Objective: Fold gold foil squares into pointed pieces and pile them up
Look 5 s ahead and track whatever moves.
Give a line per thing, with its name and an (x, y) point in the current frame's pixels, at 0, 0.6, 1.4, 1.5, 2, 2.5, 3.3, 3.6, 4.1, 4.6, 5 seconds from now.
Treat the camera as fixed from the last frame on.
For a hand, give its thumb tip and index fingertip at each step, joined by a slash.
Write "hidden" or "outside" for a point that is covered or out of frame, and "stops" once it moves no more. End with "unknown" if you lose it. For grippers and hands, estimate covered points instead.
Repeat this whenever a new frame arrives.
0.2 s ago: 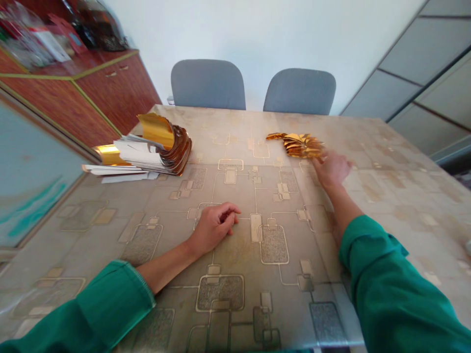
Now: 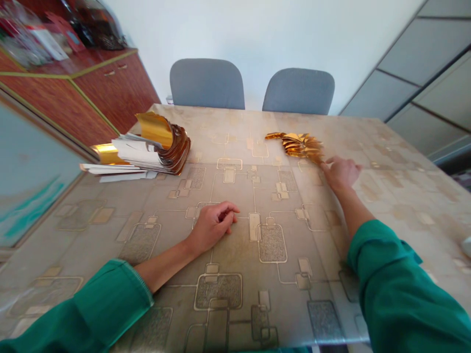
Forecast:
gold foil square with white back: hidden hidden hidden hidden hidden hidden (211, 161) (194, 173) (193, 178) (222, 185) (266, 214)
small curled bunch of gold foil sheets: hidden hidden hidden hidden (157, 131) (155, 130) (211, 163) (195, 175) stops
left hand: (233, 214)/(239, 216) (233, 215)/(239, 216) (233, 212)/(241, 212) (216, 184)/(227, 180) (151, 140)/(147, 145) (145, 131)/(134, 132) (197, 179)/(197, 182) (182, 184)/(182, 187) (181, 189)/(179, 195) (217, 208)/(222, 207) (257, 243)/(259, 238)
right hand: (323, 163)/(327, 164) (329, 156)/(325, 158) (310, 180)/(307, 176) (293, 193)/(288, 191) (278, 201)/(274, 199) (279, 199)/(274, 197) (270, 207)/(262, 203) (269, 207)/(261, 203) (268, 208)/(260, 206) (266, 208)/(260, 200) (275, 202)/(273, 203)

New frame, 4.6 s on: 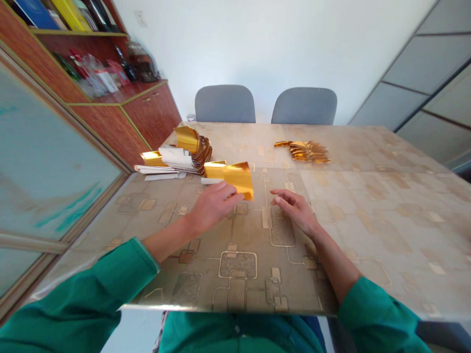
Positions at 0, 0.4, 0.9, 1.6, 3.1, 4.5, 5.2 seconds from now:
gold foil square with white back: (239, 180) (276, 206) (259, 217) (263, 215) stops
left hand: (235, 198)/(239, 199) (268, 231)/(270, 227) (245, 205)/(250, 200) (248, 221)/(255, 223) (264, 252)/(269, 227) (263, 251)/(269, 227) (245, 244)/(254, 231)
right hand: (275, 198)/(270, 194) (282, 194)/(281, 197) (269, 234)/(262, 236) (268, 214)/(267, 217) (269, 207)/(272, 210) (273, 241)/(268, 227) (272, 240)/(269, 227)

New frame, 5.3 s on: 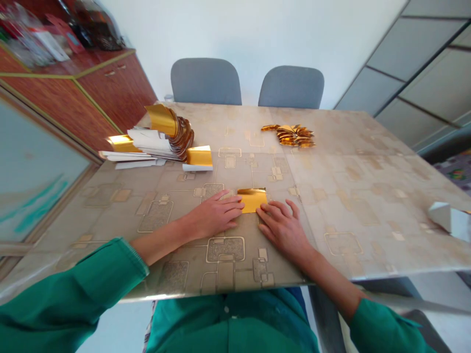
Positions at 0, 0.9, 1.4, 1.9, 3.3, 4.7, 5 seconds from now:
left hand: (237, 223)/(242, 216) (246, 216)/(247, 210) (247, 213)/(245, 208) (242, 210)/(243, 214) (244, 201)/(245, 190) (255, 238)/(257, 209) (247, 234)/(249, 209)
right hand: (260, 224)/(256, 212) (267, 199)/(263, 194) (259, 210)/(256, 207) (263, 210)/(261, 212) (261, 196)/(260, 200) stops

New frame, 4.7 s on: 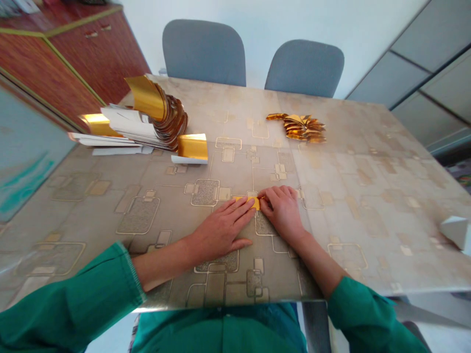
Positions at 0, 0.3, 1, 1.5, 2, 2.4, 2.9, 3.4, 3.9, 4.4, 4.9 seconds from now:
left hand: (251, 243)/(255, 211) (243, 239)/(247, 211) (247, 234)/(251, 208) (245, 238)/(251, 207) (234, 237)/(239, 209) (238, 226)/(241, 211) (239, 207)/(242, 203) (240, 208)/(244, 200) (237, 218)/(236, 215) (243, 222)/(239, 222) (241, 216)/(235, 216)
right hand: (263, 198)/(260, 199) (263, 199)/(260, 198) (264, 196)/(261, 198) (250, 230)/(249, 202) (252, 229)/(249, 203) (266, 217)/(261, 202) (256, 204)/(256, 200) (257, 203)/(258, 206) (256, 219)/(257, 220) (256, 220)/(255, 220) (258, 212)/(262, 216)

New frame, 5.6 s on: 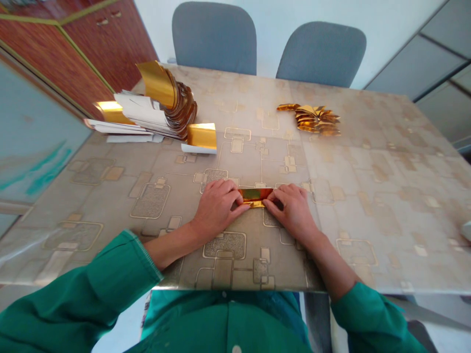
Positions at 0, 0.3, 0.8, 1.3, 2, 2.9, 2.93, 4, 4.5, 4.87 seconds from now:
left hand: (248, 205)/(239, 205) (244, 204)/(238, 204) (244, 203)/(238, 204) (244, 203)/(239, 198) (252, 217)/(259, 209) (243, 229)/(246, 210) (243, 229)/(245, 211) (242, 231)/(247, 210) (242, 232)/(247, 211) (246, 209)/(245, 206)
right hand: (265, 200)/(270, 206) (265, 199)/(271, 205) (264, 199)/(273, 204) (264, 199)/(273, 203) (271, 197)/(269, 195) (257, 221)/(255, 204) (256, 221)/(254, 204) (268, 223)/(265, 205) (264, 199)/(258, 187) (263, 197)/(261, 194)

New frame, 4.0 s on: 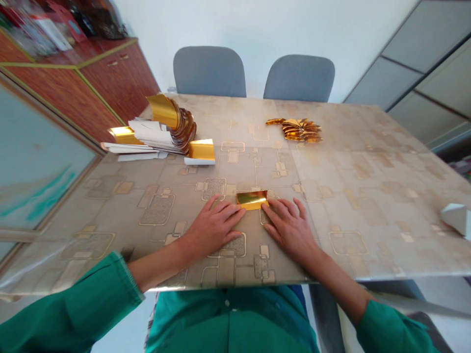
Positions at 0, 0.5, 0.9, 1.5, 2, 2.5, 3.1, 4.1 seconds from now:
left hand: (242, 233)/(245, 212) (242, 234)/(245, 213) (244, 211)/(243, 208) (241, 205)/(247, 187) (237, 206)/(243, 200) (235, 206)/(244, 203) (236, 207)/(243, 210) (225, 211)/(240, 208)
right hand: (265, 223)/(261, 207) (260, 201)/(254, 191) (259, 200)/(257, 197) (260, 200)/(259, 201) (259, 206)/(257, 204) (259, 207)/(254, 207) (267, 216)/(250, 211) (274, 216)/(260, 211)

